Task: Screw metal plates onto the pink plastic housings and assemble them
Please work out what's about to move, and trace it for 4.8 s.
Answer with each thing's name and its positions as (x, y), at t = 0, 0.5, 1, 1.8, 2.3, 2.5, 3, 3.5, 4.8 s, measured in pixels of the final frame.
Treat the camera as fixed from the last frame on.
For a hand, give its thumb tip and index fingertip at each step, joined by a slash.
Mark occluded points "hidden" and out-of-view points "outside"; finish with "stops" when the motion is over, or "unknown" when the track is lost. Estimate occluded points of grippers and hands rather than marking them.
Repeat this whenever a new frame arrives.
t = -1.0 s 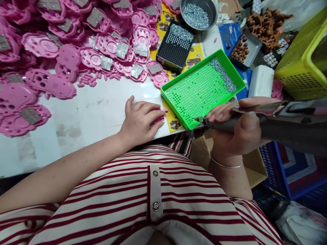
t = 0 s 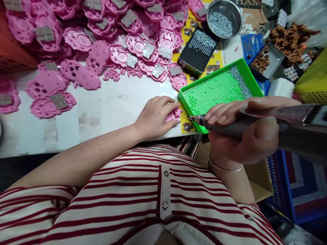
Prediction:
grey electric screwdriver: (266, 127) (264, 123) (284, 125) (283, 128) (280, 129) (278, 130) (269, 122) (265, 117) hidden
left hand: (179, 119)/(180, 106) (178, 116)/(179, 109) (181, 116)/(179, 109) (177, 119)/(179, 112) (176, 118)/(178, 112) (178, 119)/(181, 113) (179, 115)/(177, 108) (181, 113)/(178, 107) (181, 116)/(180, 108)
right hand: (249, 114)/(253, 96) (250, 114)/(238, 104) (254, 120)/(251, 103) (252, 121)/(246, 106) (255, 125)/(239, 116) (254, 122)/(244, 106) (242, 112)/(235, 99) (234, 110)/(230, 94) unknown

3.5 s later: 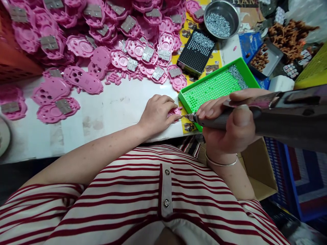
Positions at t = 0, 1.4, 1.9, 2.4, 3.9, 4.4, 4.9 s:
grey electric screwdriver: (263, 117) hidden hidden (268, 109) (261, 101) (307, 115) hidden
left hand: (182, 113)/(178, 108) (181, 116)/(181, 108) (181, 116)/(179, 109) (181, 117)/(180, 108) (179, 120)/(177, 110) stops

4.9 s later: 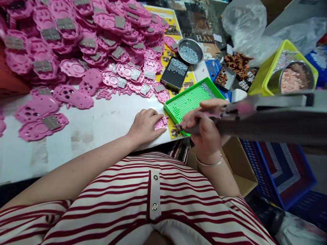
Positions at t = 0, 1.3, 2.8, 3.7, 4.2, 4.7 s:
grey electric screwdriver: (255, 122) (241, 118) stops
pink housing with metal plate: (160, 123) (153, 120) stops
left hand: (165, 128)/(162, 119) (123, 141)/(120, 129) (122, 131)/(123, 120) (108, 132)/(115, 121) (109, 126)/(103, 110) (133, 127)/(125, 108)
right hand: (196, 119)/(192, 104) (264, 161)/outside unknown

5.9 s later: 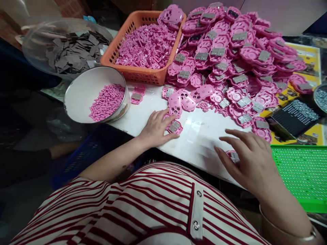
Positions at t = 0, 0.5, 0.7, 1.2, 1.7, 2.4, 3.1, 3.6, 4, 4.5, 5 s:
pink housing with metal plate: (233, 157) (233, 157) (233, 157) (233, 157) (233, 157) (233, 157) (233, 157) (233, 157) (236, 164) (169, 150) (116, 161)
pink housing with metal plate: (173, 127) (165, 134) (163, 133) (174, 129) (176, 129) (180, 132) (180, 126) (189, 135) stops
pink housing with metal plate: (175, 104) (180, 104) (191, 114) (200, 139) (210, 138) (195, 148) (197, 135) (205, 144) stops
pink housing with dark plate: (187, 101) (187, 101) (187, 101) (187, 101) (187, 101) (187, 101) (187, 101) (188, 106) (182, 108) (172, 114) (172, 114)
left hand: (178, 135)/(176, 115) (170, 147)/(169, 122) (165, 143)/(165, 120) (177, 138)/(172, 122) (171, 133)/(173, 125) (183, 142)/(187, 127) (186, 139)/(189, 123) (179, 102)/(192, 98) (179, 108)/(183, 101) (181, 154)/(186, 132) (125, 155)/(124, 151)
right hand: (216, 149)/(219, 139) (173, 113)/(172, 114) (183, 111)/(181, 106) (198, 133)/(206, 130) (213, 136)/(218, 127) (192, 154)/(204, 142) (191, 148)/(210, 154) (202, 113)/(207, 110) (235, 161)/(228, 144) (179, 162)/(181, 136) (204, 155)/(203, 140)

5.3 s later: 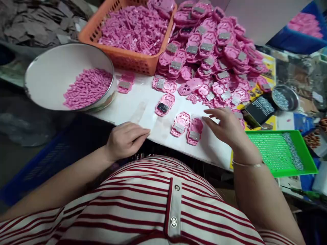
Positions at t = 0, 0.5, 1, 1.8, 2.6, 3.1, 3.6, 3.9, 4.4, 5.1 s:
pink housing with dark plate: (165, 105) (166, 113) (176, 114) stops
left hand: (146, 134)/(149, 131) (173, 127)/(170, 111) (191, 148)/(195, 127) (193, 147)/(196, 133) (194, 147)/(196, 133) (186, 141)/(186, 127) (186, 139)/(186, 127) (186, 139)/(187, 127) (185, 143)/(185, 130) (183, 145)/(184, 131)
right hand: (203, 117)/(202, 111) (199, 107)/(195, 109) (209, 116)/(207, 116) (199, 119)/(201, 121) (210, 104)/(208, 106) (211, 103)/(208, 103) (186, 112)/(190, 116) (185, 114)/(189, 112) (193, 101)/(193, 102) (180, 104)/(180, 107)

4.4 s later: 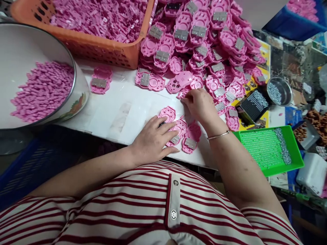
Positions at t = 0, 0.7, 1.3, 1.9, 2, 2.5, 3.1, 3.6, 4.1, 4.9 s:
pink housing with metal plate: (192, 138) (192, 138) (192, 138) (192, 138) (192, 138) (195, 135) (199, 139) stops
pink housing with metal plate: (101, 80) (101, 80) (101, 80) (101, 80) (101, 80) (101, 80) (101, 80) (113, 82) (152, 115) (153, 113)
left hand: (177, 148)/(178, 132) (176, 150)/(177, 134) (175, 149)/(176, 135) (176, 150)/(177, 131) (175, 150)/(176, 128) (177, 147)/(178, 125) (183, 148)/(186, 126) (141, 101)/(129, 84) (152, 124)/(156, 113) (156, 126)/(157, 118)
right hand: (185, 98)/(186, 98) (170, 103)/(171, 107) (168, 102)/(171, 108) (176, 96)/(178, 102) (180, 106)/(183, 108) (184, 141)/(183, 131) (182, 106)/(179, 107) (181, 103)/(178, 101) (188, 100)/(184, 101) (151, 97)/(158, 101)

